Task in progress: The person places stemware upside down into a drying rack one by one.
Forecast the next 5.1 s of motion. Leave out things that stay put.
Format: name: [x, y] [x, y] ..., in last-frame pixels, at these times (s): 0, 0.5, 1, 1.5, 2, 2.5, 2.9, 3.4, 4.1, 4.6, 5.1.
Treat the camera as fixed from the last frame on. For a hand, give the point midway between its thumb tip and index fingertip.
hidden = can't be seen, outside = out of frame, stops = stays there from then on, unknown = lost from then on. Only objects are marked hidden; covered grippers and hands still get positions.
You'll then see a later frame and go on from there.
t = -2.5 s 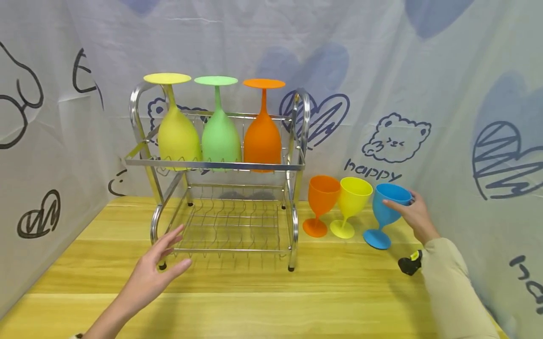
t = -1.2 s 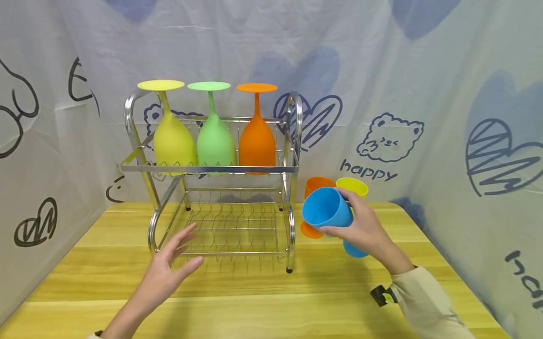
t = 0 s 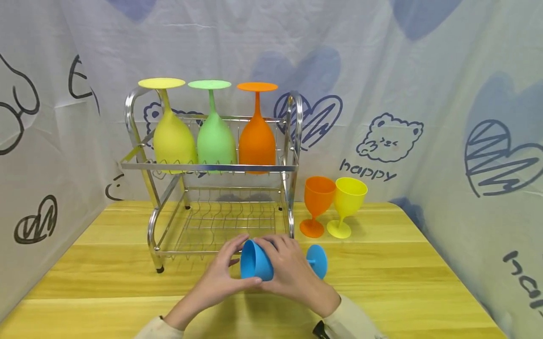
blue plastic goblet: [263, 262] [262, 255] [256, 231] [262, 234] [266, 233] [289, 193] [275, 186] [228, 214] [201, 225] [197, 221] [192, 218]
left hand: [254, 250] [249, 246] [229, 232] [234, 230] [231, 226] [173, 186] [128, 147] [135, 154] [152, 206] [155, 218] [157, 226]
right hand: [252, 258] [251, 252] [289, 229] [280, 219] [276, 220] [294, 185] [277, 176] [233, 204] [204, 217] [198, 212] [192, 209]

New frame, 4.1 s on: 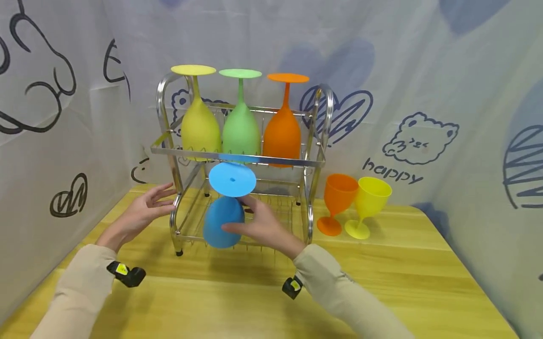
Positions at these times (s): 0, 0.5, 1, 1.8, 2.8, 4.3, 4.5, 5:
blue plastic goblet: [225, 215] [220, 210] [215, 207] [210, 209] stops
left hand: [177, 192] [178, 205] [180, 212] [178, 213] [180, 213] [176, 211] [180, 213] [198, 219]
right hand: [227, 207] [221, 202] [215, 199] [213, 200] [209, 200] [304, 212] [346, 200] [379, 192]

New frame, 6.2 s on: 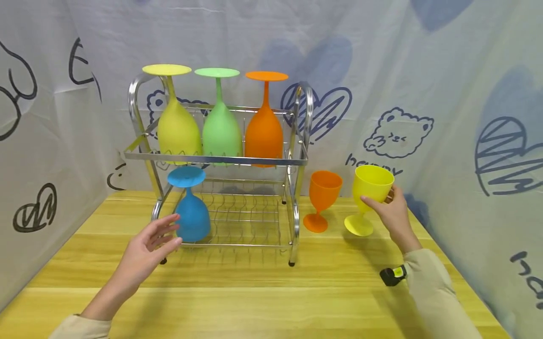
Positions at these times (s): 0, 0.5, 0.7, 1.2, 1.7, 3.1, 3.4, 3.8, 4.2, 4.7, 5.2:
yellow plastic goblet: [370, 192] [349, 202] [331, 214] [290, 233] [267, 244] [263, 221] [268, 225] [274, 222] [266, 222] [247, 216] [232, 213]
left hand: [183, 224] [191, 225] [197, 227] [223, 231] [250, 232] [233, 214] [241, 218] [221, 208] [157, 196] [159, 206] [160, 211]
right hand: [368, 187] [346, 198] [329, 208] [289, 228] [266, 240] [277, 221] [276, 220] [278, 216] [266, 216] [247, 210] [233, 209]

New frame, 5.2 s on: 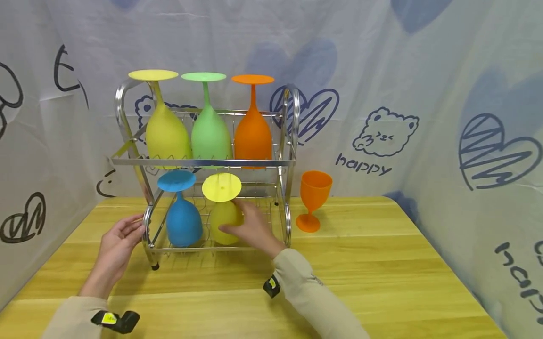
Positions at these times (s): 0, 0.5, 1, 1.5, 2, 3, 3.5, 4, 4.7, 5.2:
orange plastic goblet: [315, 194] [315, 194] [315, 194] [315, 194] [315, 194] [315, 194] [311, 193] [310, 194] [302, 211] [274, 226]
left hand: [151, 216] [151, 216] [150, 216] [151, 215] [151, 217] [149, 216] [164, 218] [178, 224] [194, 227] [217, 229]
right hand: [225, 211] [221, 207] [218, 207] [219, 205] [237, 214] [323, 192] [314, 195] [316, 196] [313, 210] [289, 227]

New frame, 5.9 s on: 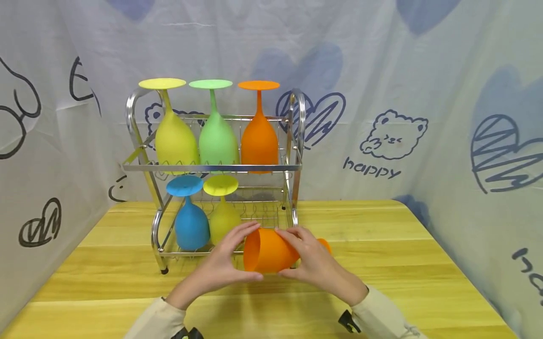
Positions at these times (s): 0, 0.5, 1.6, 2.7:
orange plastic goblet: [274, 250] [272, 246] [277, 234] [267, 226]
left hand: [261, 245] [254, 240] [247, 229] [153, 218]
right hand: [275, 248] [278, 243] [285, 225] [264, 220]

